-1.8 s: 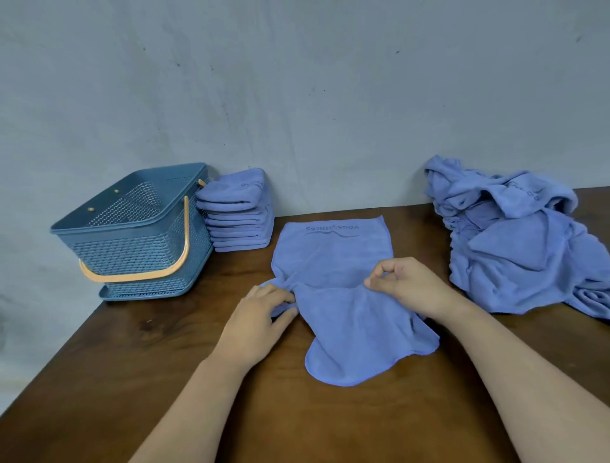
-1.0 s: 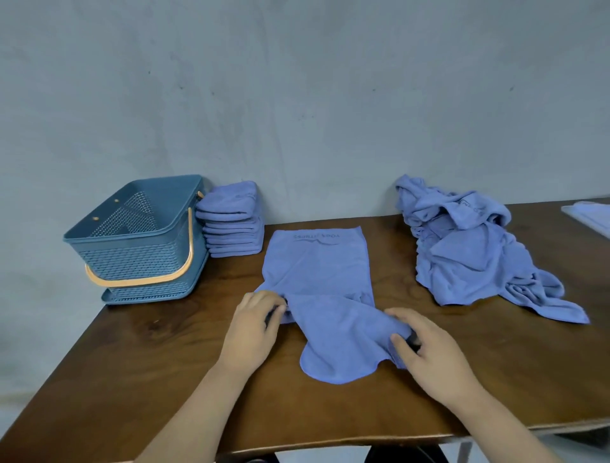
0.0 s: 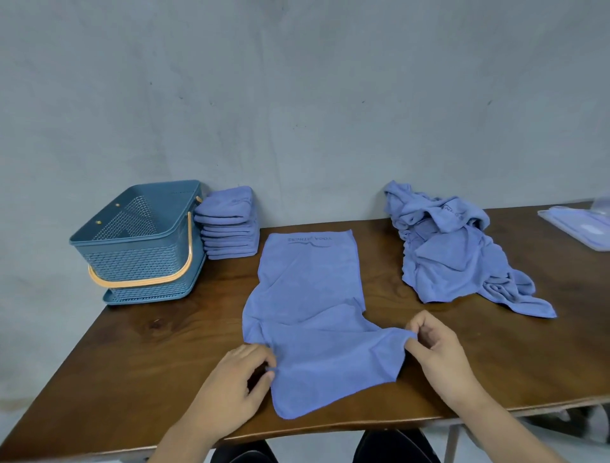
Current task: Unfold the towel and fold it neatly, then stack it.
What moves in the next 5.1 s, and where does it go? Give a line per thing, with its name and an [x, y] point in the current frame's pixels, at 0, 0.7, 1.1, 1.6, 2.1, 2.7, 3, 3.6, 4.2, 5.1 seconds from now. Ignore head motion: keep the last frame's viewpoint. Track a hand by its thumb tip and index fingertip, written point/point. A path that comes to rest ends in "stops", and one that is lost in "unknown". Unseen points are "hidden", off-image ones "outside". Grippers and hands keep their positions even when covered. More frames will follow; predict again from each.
blue towel: [315, 320] [314, 318] [312, 304] [321, 306] [322, 309] [323, 325] [325, 324] [325, 306] [318, 282] [329, 322]
left hand: [271, 372]/[275, 371] [261, 279]/[267, 273] [290, 246]/[282, 236] [295, 235]/[285, 225] [274, 272]/[282, 271] [253, 403]/[284, 384] [274, 387]/[281, 383] [253, 344]/[260, 351] [248, 249]/[253, 254] [327, 328]/[326, 300]
right hand: [404, 342]/[412, 343] [352, 271]/[352, 257] [333, 248]/[343, 235] [339, 234]/[347, 221] [366, 262]/[357, 260] [400, 370]/[376, 354] [389, 367]/[381, 362] [414, 312]/[415, 322] [368, 228]/[367, 231] [343, 316]/[341, 288]

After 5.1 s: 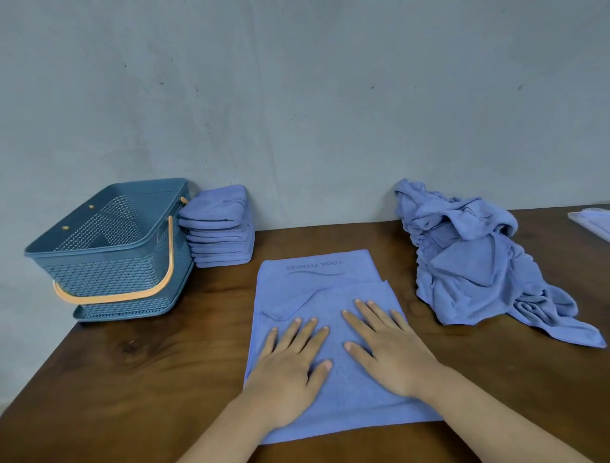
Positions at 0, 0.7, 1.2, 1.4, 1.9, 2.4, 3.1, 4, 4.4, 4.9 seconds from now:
blue towel: [332, 348] [337, 348] [334, 333] [336, 336] [332, 328] [333, 326] [329, 331] stops
left hand: [329, 357]/[328, 321] [282, 285]/[281, 273] [281, 301]/[284, 302] [279, 309]/[275, 309] [271, 276]/[268, 269] [268, 271]/[264, 263] [268, 274]/[274, 262] [271, 285]/[269, 268] [271, 280]/[267, 258] [272, 279]/[259, 258]
right hand: [348, 341]/[345, 306] [354, 286]/[350, 268] [385, 293]/[376, 291] [383, 299]/[385, 298] [370, 272]/[366, 266] [380, 265]/[377, 257] [371, 281]/[360, 279] [369, 277]/[365, 262] [361, 273]/[364, 255] [367, 272]/[373, 252]

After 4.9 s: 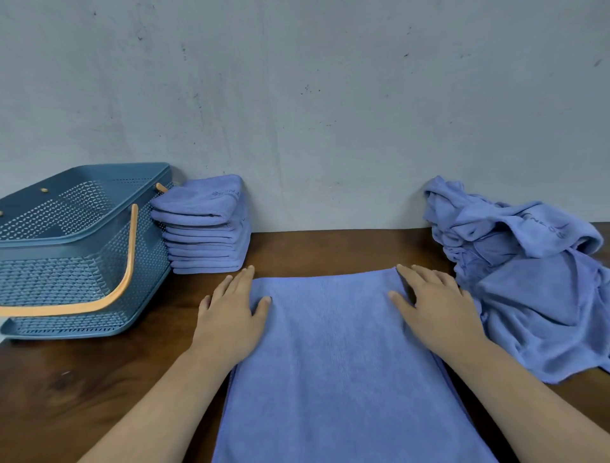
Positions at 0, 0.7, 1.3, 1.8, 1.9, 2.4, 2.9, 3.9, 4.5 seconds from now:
blue towel: [341, 370] [339, 374] [336, 373] [342, 381] [342, 383] [343, 382] [345, 380] [334, 374] [334, 372]
left hand: [265, 294]/[251, 265] [283, 309]/[270, 277] [290, 312]/[282, 279] [294, 314]/[294, 292] [303, 325]/[301, 295] [302, 326]/[300, 293] [308, 331]/[296, 288] [302, 349]/[289, 306] [296, 350]/[288, 307]
right hand: [392, 291]/[399, 266] [376, 307]/[374, 273] [349, 359]/[354, 295] [423, 350]/[419, 338] [422, 352]/[421, 341] [431, 344]/[428, 337] [366, 301]/[365, 271] [348, 338]/[360, 296] [349, 338]/[361, 296]

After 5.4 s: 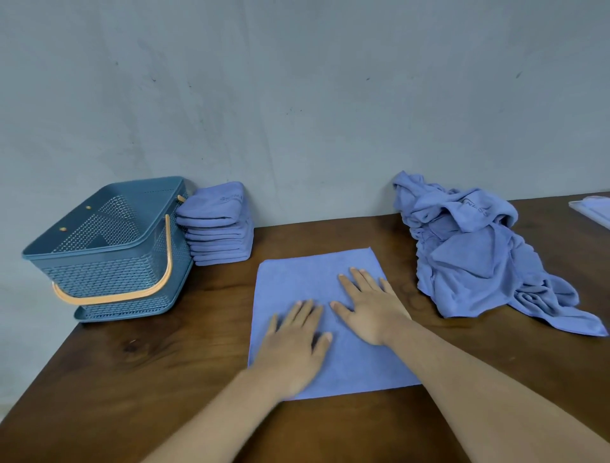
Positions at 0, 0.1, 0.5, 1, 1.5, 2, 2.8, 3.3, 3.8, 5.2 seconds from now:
blue towel: [330, 323] [327, 325] [328, 321] [328, 327] [328, 327] [328, 325] [331, 327] [328, 303] [325, 290] [325, 293]
left hand: [325, 333]/[317, 301] [318, 349]/[307, 312] [306, 360]/[291, 318] [305, 363]/[294, 324] [339, 390]/[333, 395] [353, 386]/[345, 379] [258, 390]/[270, 384] [253, 312]/[262, 316] [267, 263]/[262, 258] [288, 285]/[274, 256]
right hand: [334, 300]/[343, 271] [335, 300]/[343, 271] [310, 348]/[315, 314] [373, 365]/[376, 322] [366, 403]/[362, 396] [359, 384]/[358, 382] [424, 360]/[415, 359] [415, 302]/[404, 306] [373, 260]/[376, 244] [366, 286]/[371, 262]

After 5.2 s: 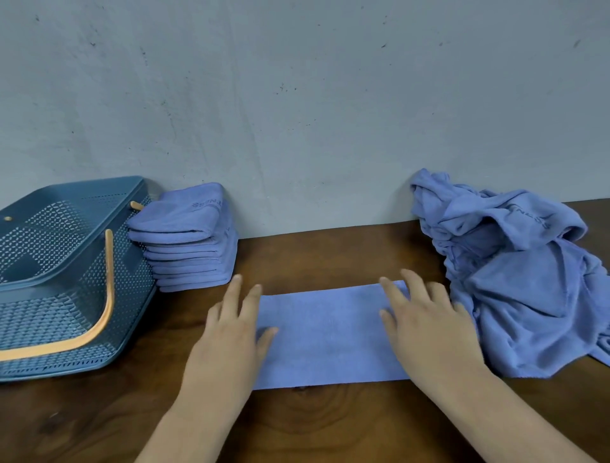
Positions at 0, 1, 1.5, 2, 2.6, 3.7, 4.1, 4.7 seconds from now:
blue towel: [330, 336] [347, 334] [343, 391] [333, 383] [337, 369] [299, 379] [281, 377] [289, 374]
left hand: [279, 326]/[260, 284] [355, 329]/[353, 292] [360, 396]/[354, 334] [348, 375]/[340, 323] [334, 345]/[324, 313] [225, 328]/[242, 316] [228, 337]/[238, 314] [254, 333]/[238, 304]
right hand: [386, 324]/[390, 291] [360, 358]/[367, 289] [380, 334]/[376, 323] [383, 322]/[382, 300] [382, 370]/[366, 299] [329, 353]/[296, 282] [278, 384]/[262, 315] [320, 324]/[294, 315]

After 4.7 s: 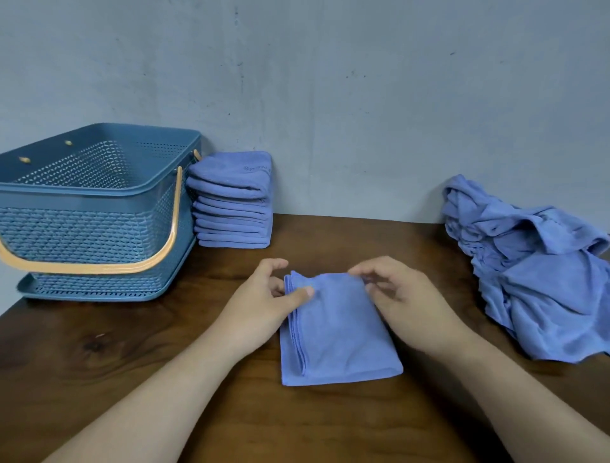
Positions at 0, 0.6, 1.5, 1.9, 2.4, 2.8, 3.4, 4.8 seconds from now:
blue towel: [339, 328] [318, 330] [317, 330] [323, 332] [321, 331] [324, 318] [335, 299] [238, 158]
left hand: [312, 286]/[291, 260] [279, 281]/[284, 264] [285, 323]/[287, 279] [311, 309]/[329, 272] [339, 353]/[311, 281] [287, 263]/[272, 246] [318, 269]/[310, 256] [205, 226]/[216, 214]
right hand: [373, 287]/[351, 274] [322, 358]/[325, 283] [330, 335]/[328, 285] [317, 353]/[327, 283] [340, 301]/[354, 294] [348, 283]/[355, 288] [356, 268]/[363, 249] [256, 160]/[261, 162]

